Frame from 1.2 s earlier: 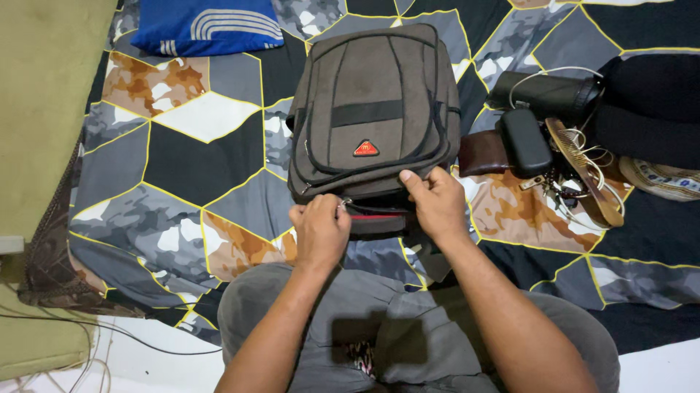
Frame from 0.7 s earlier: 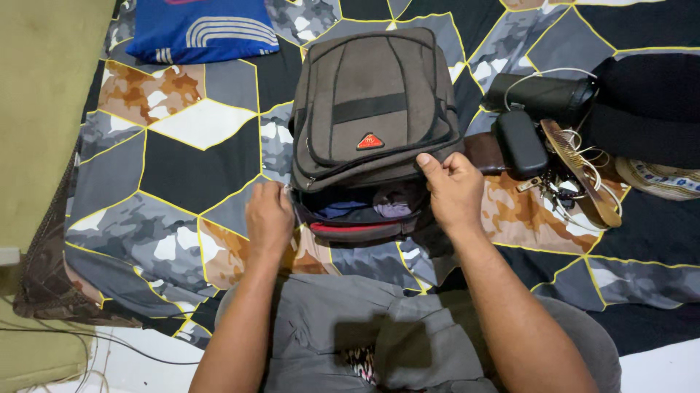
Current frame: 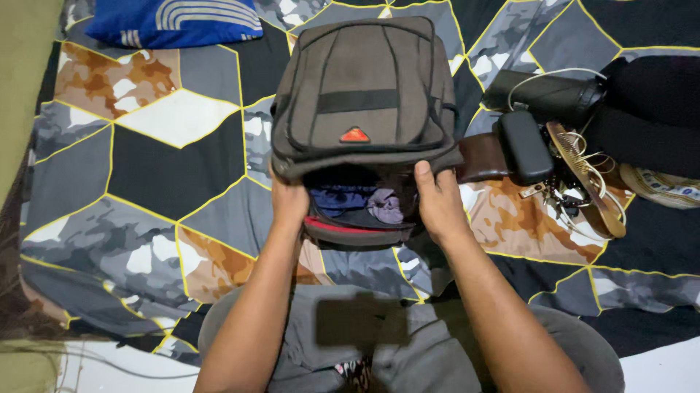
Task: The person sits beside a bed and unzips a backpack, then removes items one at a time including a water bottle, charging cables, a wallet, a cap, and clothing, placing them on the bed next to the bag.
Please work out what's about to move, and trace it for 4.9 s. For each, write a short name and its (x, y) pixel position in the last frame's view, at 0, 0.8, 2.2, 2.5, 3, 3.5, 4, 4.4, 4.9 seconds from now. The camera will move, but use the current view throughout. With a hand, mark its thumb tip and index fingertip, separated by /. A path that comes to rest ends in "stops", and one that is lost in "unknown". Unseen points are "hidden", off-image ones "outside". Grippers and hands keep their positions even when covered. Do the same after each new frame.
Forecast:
purple cloth garment: (385, 205) hidden (410, 190) (394, 189) (430, 177) (357, 199) (234, 178) (233, 179) (226, 183)
left hand: (296, 161)/(281, 146) (314, 164)/(301, 153) (398, 223)/(395, 182) (375, 191)/(388, 168) (389, 247)/(387, 223) (317, 210)/(322, 183) (225, 186)/(209, 189) (267, 203)/(234, 174) (316, 154)/(307, 142)
right hand: (420, 166)/(427, 163) (394, 202)/(408, 155) (435, 183)/(447, 152) (433, 182)/(414, 162) (481, 174)/(450, 148) (407, 220)/(392, 176) (396, 198)/(401, 171) (407, 188)/(409, 165) (396, 191)/(414, 183)

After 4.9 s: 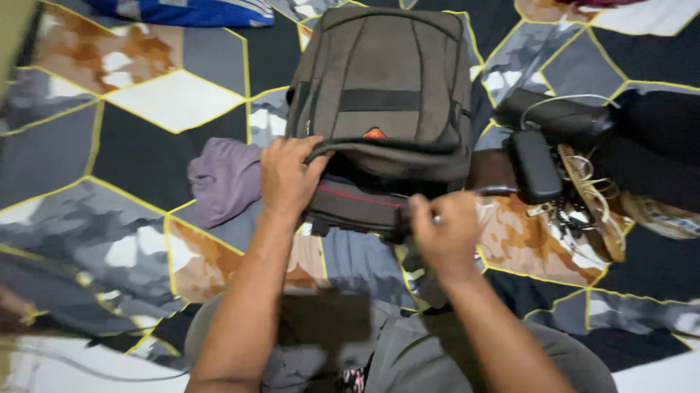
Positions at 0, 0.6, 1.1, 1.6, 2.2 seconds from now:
gray-brown backpack: (381, 116) (362, 115) (349, 112) (341, 114) (319, 110)
navy blue drawstring shorts: hidden (336, 178) (344, 182) (350, 193) (381, 161)
left hand: (330, 156)/(322, 143) (332, 148)/(322, 135) (333, 152)/(323, 138) (330, 154)/(319, 137) (317, 165)/(338, 124)
right hand: (411, 202)/(430, 195) (383, 197)/(402, 167) (371, 197)/(378, 143) (395, 217)/(405, 191) (483, 156)/(476, 123)

